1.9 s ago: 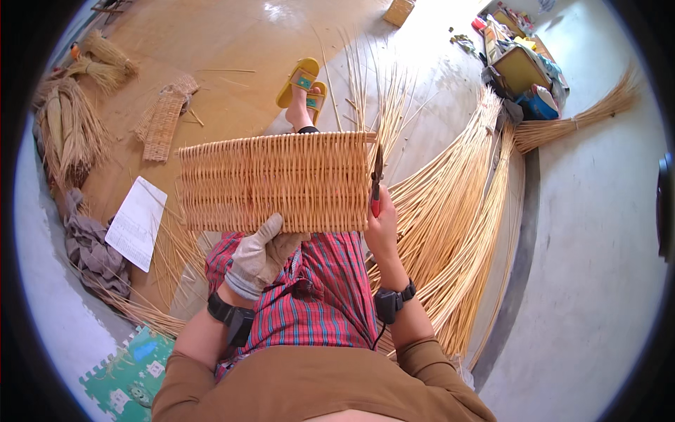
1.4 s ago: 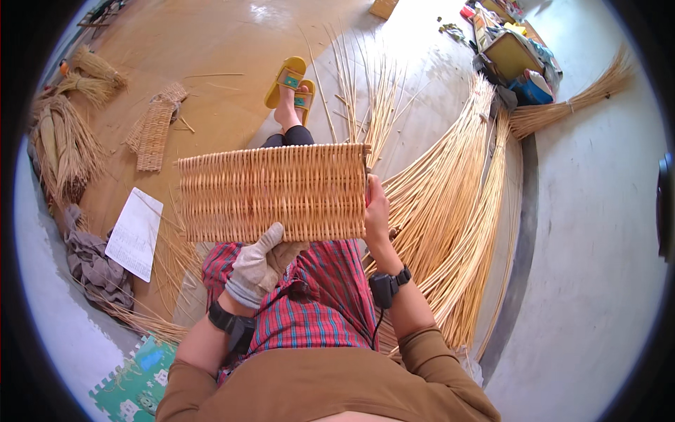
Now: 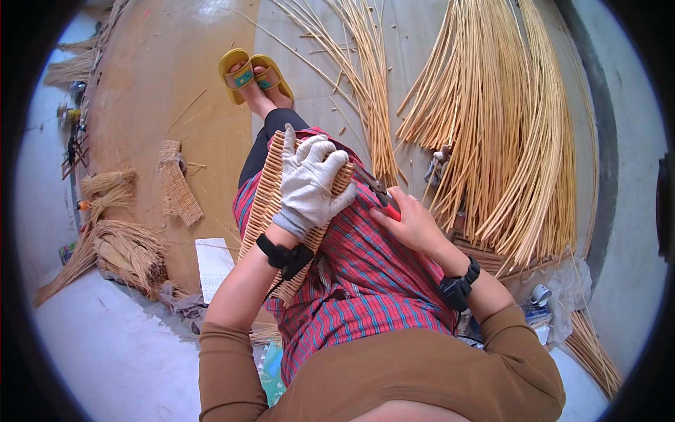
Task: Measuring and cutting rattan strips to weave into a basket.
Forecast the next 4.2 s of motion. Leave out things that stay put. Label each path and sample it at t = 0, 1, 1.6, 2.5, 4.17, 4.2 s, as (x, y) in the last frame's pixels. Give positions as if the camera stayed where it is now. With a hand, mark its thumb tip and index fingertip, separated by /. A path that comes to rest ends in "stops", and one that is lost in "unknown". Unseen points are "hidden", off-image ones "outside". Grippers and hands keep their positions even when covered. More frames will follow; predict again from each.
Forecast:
red-handled pruning shears: (381, 195) (379, 197) (387, 179) (399, 192) (384, 169) (383, 171)
left hand: (351, 185)/(345, 159) (347, 182)/(342, 162) (349, 181)/(341, 161) (296, 243)/(284, 207) (348, 184)/(336, 161) (348, 183)/(335, 161)
right hand: (373, 213)/(389, 200) (382, 221)/(392, 199) (376, 201)/(387, 196) (390, 213)/(399, 207) (377, 194)/(381, 179) (376, 194)/(377, 176)

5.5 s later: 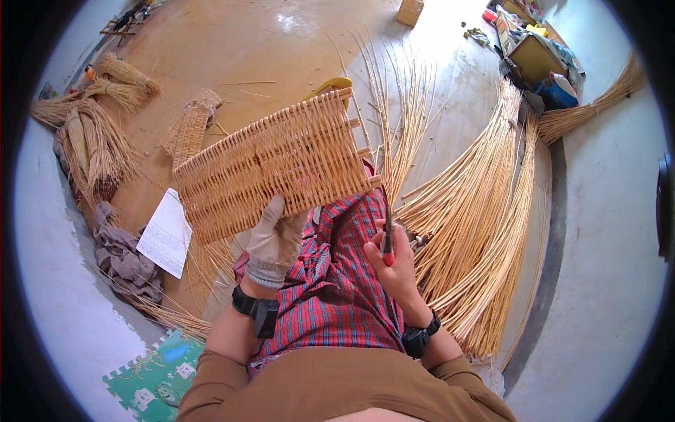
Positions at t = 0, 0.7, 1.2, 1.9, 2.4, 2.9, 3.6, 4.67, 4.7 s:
rectangular woven rattan panel: (269, 167) (258, 166) (273, 177) (265, 172) (275, 170) (268, 163) (276, 169) (288, 176) (290, 176)
red-handled pruning shears: (388, 227) (408, 204) (404, 220) (417, 221) (373, 213) (379, 224) (377, 215) (386, 195) (385, 194)
left hand: (274, 200)/(278, 180) (269, 201)/(269, 182) (274, 205)/(283, 193) (272, 205)/(274, 184) (279, 207)/(279, 183) (264, 206)/(269, 182) (273, 207)/(278, 185) (285, 210)/(299, 194) (285, 210)/(300, 195)
right hand: (366, 247)/(382, 225) (429, 201)/(427, 177) (426, 205)/(420, 190) (386, 233)/(391, 197) (364, 232)/(383, 183) (363, 244)/(368, 224) (362, 230)/(374, 226) (374, 211)/(384, 197) (372, 211)/(382, 192)

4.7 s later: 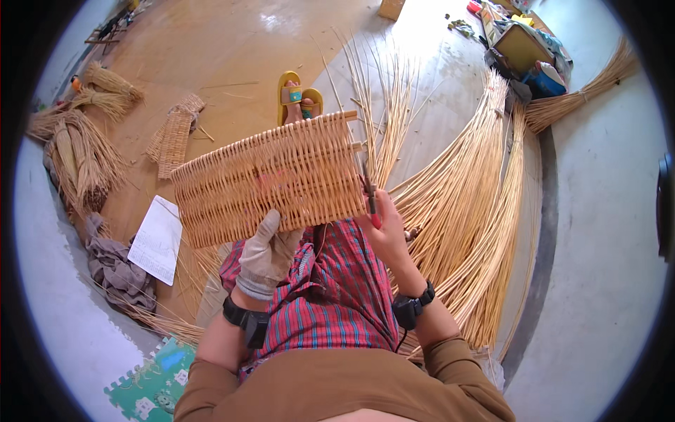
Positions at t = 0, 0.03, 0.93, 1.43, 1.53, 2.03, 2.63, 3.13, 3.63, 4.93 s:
rectangular woven rattan panel: (270, 179) (271, 179) (291, 193) (308, 221) (308, 221) (308, 215) (304, 212) (304, 211) (308, 212) (314, 208)
red-handled pruning shears: (370, 193) (368, 192) (381, 179) (380, 196) (383, 204) (377, 237) (365, 222) (366, 218) (379, 203) (382, 241)
left hand: (268, 213)/(281, 197) (268, 213)/(283, 197) (290, 226)/(305, 214) (356, 270)/(373, 280) (378, 284)/(386, 275) (358, 205)/(358, 176) (351, 199)/(353, 179) (352, 196)/(354, 176) (358, 197)/(357, 177) (367, 227)/(379, 198)
right hand: (358, 210)/(368, 195) (357, 210)/(366, 191) (360, 194)/(376, 175) (371, 207)/(382, 213) (374, 216)/(381, 221) (367, 246)/(374, 250) (358, 230)/(369, 228) (361, 230)/(375, 226) (364, 215)/(368, 202) (372, 249)/(377, 241)

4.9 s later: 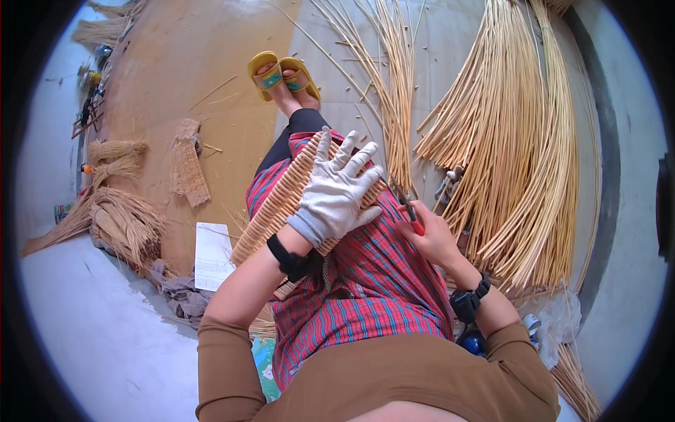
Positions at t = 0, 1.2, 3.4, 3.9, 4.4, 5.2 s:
rectangular woven rattan panel: (306, 211) (305, 213) (284, 285) (293, 276) (302, 257) (301, 274)
red-handled pruning shears: (409, 210) (395, 211) (497, 217) stops
left hand: (378, 208)/(381, 169) (370, 192)/(364, 172) (256, 262)/(255, 246) (252, 271)/(252, 260) (258, 255)/(257, 248) (263, 268)/(256, 261)

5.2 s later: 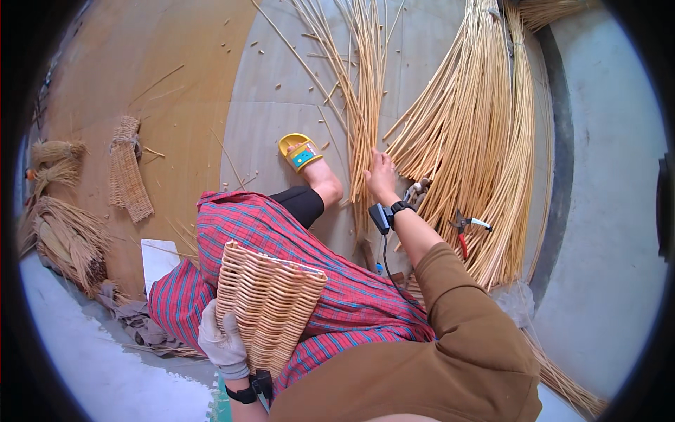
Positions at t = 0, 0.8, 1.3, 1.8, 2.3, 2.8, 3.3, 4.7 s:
rectangular woven rattan panel: (266, 304) (258, 305) (260, 306) (263, 300) (269, 305) (246, 321) (247, 314) (249, 311)
long rattan strip: hidden hidden hidden (371, 108) (382, 110) (364, 92) (349, 91) (224, 129)
left hand: (230, 311)/(218, 300) (221, 309)/(210, 294) (223, 308)/(213, 295) (226, 306)/(213, 294) (228, 308)/(219, 299) (269, 294)/(214, 253) (277, 296)/(215, 260) (240, 301)/(192, 281)
right hand: (365, 172)/(376, 149) (353, 180)/(364, 166) (394, 167)/(400, 158) (352, 171)/(359, 170) (350, 163)/(344, 157) (303, 173)/(306, 173) (302, 167)/(303, 164) (330, 168)/(337, 151)

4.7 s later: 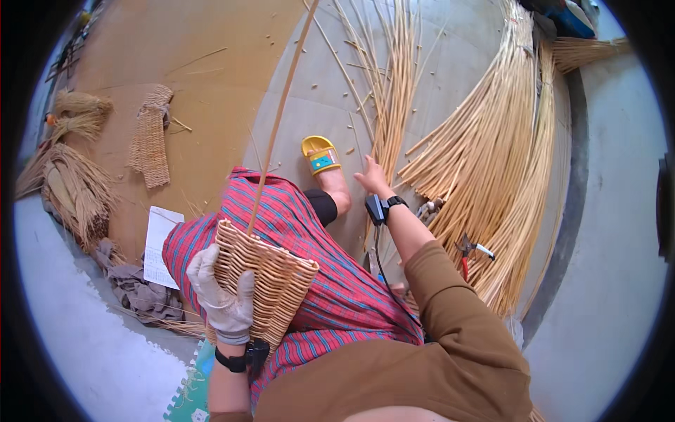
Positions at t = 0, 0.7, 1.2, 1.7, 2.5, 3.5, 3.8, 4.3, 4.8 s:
rectangular woven rattan panel: (262, 285) (257, 287) (254, 286) (252, 286) (263, 291) (253, 290) (255, 288) (249, 292) (242, 289)
long rattan strip: (281, 111) (284, 125) (287, 120) (290, 120) (284, 114) (277, 137) (278, 137) (286, 126) (288, 116)
long rattan strip: hidden (423, 125) (371, 109) (327, 112) (323, 125) (318, 133) (314, 139) (326, 119) (332, 99)
long rattan strip: hidden hidden hidden hidden (413, 129) (365, 128) (354, 146) (385, 124) (388, 123)
left hand: (255, 274)/(213, 244) (254, 262)/(259, 228) (263, 260)/(269, 225) (300, 276)/(272, 227) (287, 272)/(260, 229) (284, 266)/(282, 243) (287, 265)/(287, 244) (328, 278)/(287, 237) (313, 270)/(282, 237)
right hand: (358, 175)/(367, 161) (336, 222)/(340, 208) (314, 188)/(319, 182) (299, 185)/(302, 179) (386, 198)/(395, 188) (319, 200)/(323, 200) (315, 211)/(324, 208) (327, 238)/(320, 232) (326, 243)/(321, 243)

